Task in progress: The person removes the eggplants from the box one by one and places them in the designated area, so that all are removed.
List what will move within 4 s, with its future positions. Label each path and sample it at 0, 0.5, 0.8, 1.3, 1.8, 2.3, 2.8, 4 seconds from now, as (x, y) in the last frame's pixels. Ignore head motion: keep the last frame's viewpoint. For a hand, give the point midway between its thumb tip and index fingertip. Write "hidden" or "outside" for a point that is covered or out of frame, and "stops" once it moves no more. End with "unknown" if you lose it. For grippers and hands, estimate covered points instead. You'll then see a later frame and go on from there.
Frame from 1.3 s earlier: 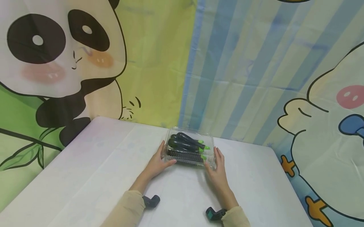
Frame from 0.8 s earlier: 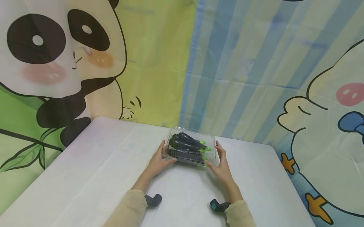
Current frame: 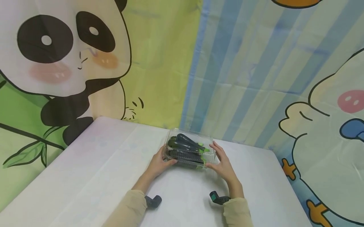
right hand: (206, 155) (206, 152) stops

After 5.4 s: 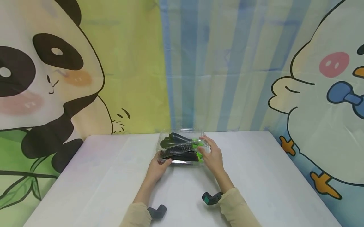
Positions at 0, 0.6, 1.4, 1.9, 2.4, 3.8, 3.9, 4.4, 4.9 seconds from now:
right hand: (197, 143) (198, 137) (201, 118) (206, 124) (205, 139) (198, 147) (198, 147) (195, 148) (192, 150)

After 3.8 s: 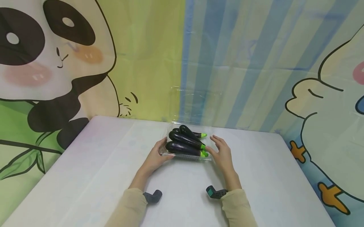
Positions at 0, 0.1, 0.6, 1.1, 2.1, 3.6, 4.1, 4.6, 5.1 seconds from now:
dark purple eggplant: (185, 140) (185, 140) (185, 140) (185, 140) (185, 140) (186, 140) (188, 140) (193, 140) (205, 139)
right hand: (207, 143) (206, 143) (203, 144) (199, 145) (199, 146) (201, 143) (201, 144) (207, 143) (220, 142)

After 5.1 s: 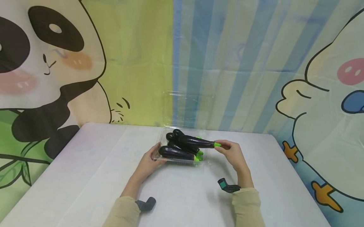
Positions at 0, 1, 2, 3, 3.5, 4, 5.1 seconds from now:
dark purple eggplant: (197, 142) (216, 141) (226, 143) (222, 136) stops
right hand: (213, 145) (233, 146) (242, 148) (236, 139) stops

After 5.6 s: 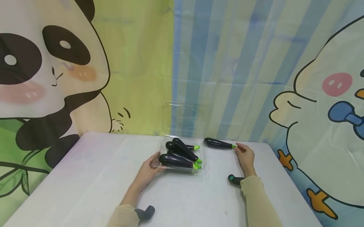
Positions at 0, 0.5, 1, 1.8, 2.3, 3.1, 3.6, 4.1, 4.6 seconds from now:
right hand: (236, 146) (232, 144) (212, 145) (192, 165) (191, 168) (189, 168) (189, 166) (186, 161) (187, 159)

